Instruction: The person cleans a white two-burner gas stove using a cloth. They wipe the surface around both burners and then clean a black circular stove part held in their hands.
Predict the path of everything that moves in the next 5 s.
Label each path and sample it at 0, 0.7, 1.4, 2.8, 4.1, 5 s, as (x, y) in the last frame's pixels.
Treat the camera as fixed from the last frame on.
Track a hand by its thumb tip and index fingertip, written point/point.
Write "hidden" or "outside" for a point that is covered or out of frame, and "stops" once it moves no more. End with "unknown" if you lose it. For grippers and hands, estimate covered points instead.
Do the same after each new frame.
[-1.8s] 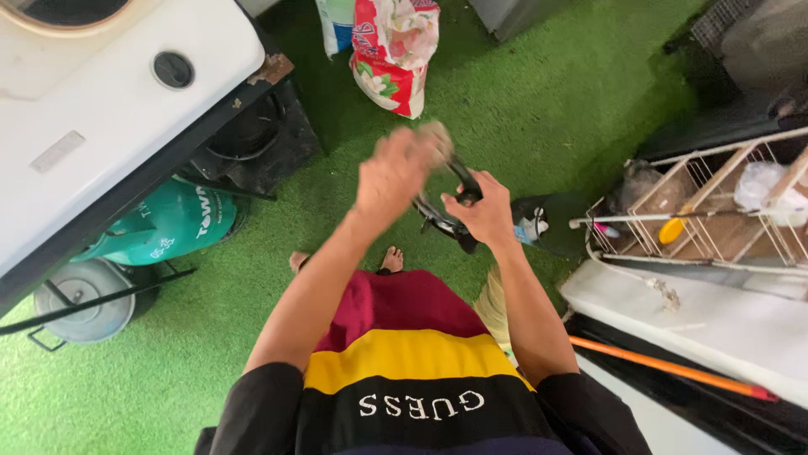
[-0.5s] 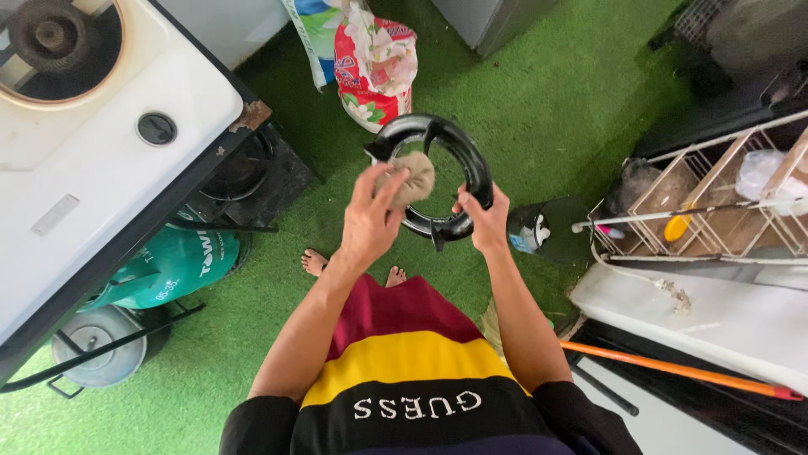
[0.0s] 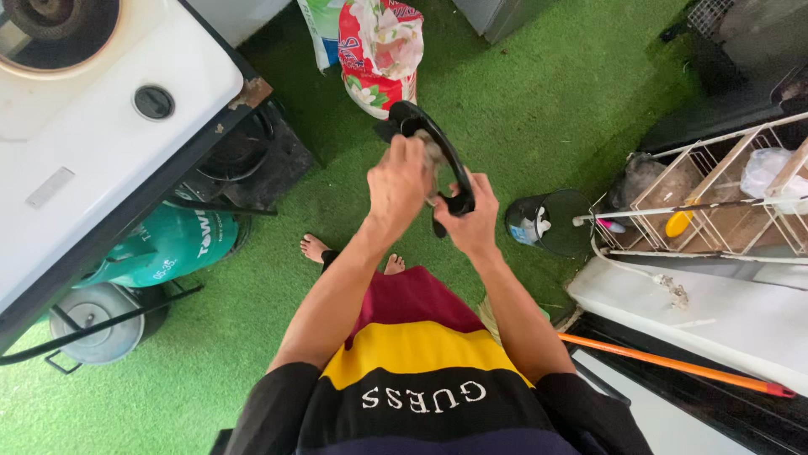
beige cloth: (428, 162) (392, 140) (423, 124) (438, 169) (438, 182) (452, 163)
left hand: (433, 172)/(427, 158) (393, 165)/(393, 137) (410, 148)/(421, 113) (420, 186)/(440, 154) (423, 196)/(453, 167) (430, 173)/(455, 142)
right hand: (439, 201)/(453, 178) (467, 183)/(471, 181) (445, 196)/(458, 181) (447, 183)/(453, 175) (457, 189)/(460, 179) (447, 196)/(465, 183)

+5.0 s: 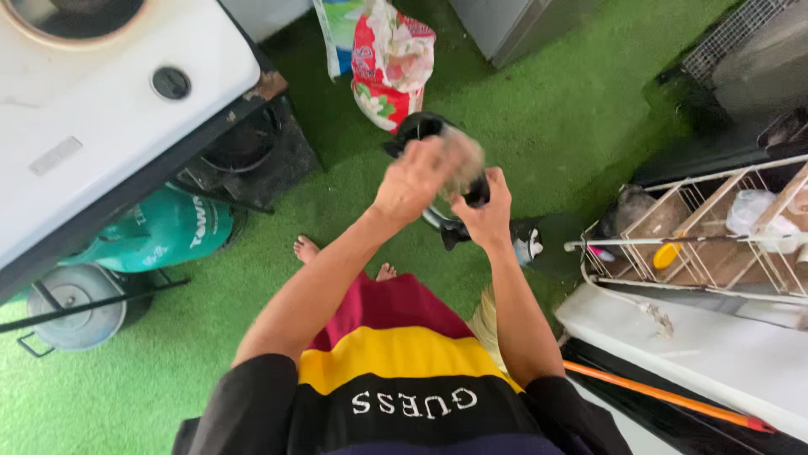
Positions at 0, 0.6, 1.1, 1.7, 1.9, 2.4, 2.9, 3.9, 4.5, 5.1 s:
black circular burner grate: (438, 178) (449, 175) (462, 185) (454, 164) (432, 168) (414, 172) (432, 148) (444, 111) (434, 101) (436, 101)
beige cloth: (460, 161) (413, 128) (467, 129) (367, 95) (408, 124) (421, 148) (424, 86) (446, 39) (467, 89) (451, 99)
left hand: (436, 169)/(464, 139) (390, 131)/(395, 114) (453, 152)/(465, 130) (362, 106)/(357, 66) (388, 129)/(415, 84) (398, 147)/(433, 130) (413, 97)/(439, 68) (444, 52)/(459, 25) (439, 116)/(462, 81) (431, 113)/(456, 73)
right hand: (451, 194)/(469, 182) (456, 191)/(472, 179) (460, 199)/(477, 176) (483, 188)/(489, 171) (455, 192)/(462, 177) (427, 180)/(433, 157) (455, 162)/(451, 144) (465, 132)/(459, 133) (478, 129)/(471, 122) (473, 128)/(464, 123)

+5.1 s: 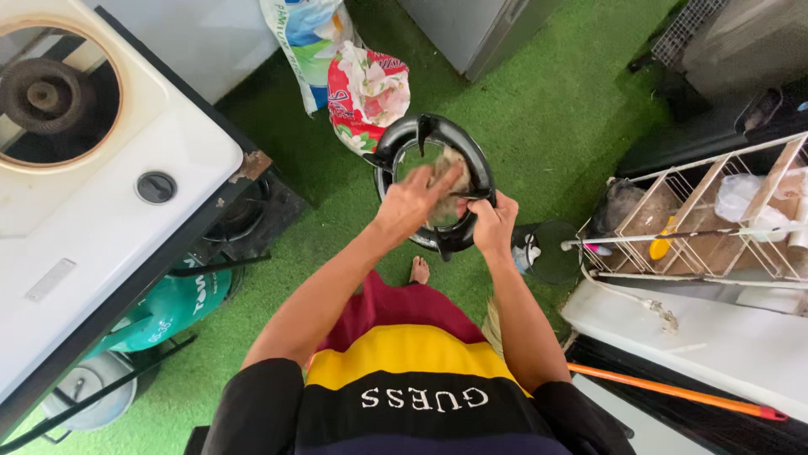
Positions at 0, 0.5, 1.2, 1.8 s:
black circular burner grate: (433, 183) (431, 188) (441, 175) (451, 170)
beige cloth: (448, 182) (449, 190) (450, 161) (406, 175)
left hand: (429, 194)/(450, 160) (430, 201)/(461, 183) (428, 184)/(455, 159) (393, 182)/(390, 158)
right hand: (474, 205)/(464, 200) (477, 203)/(465, 196) (482, 198)/(474, 189) (492, 194)/(486, 184)

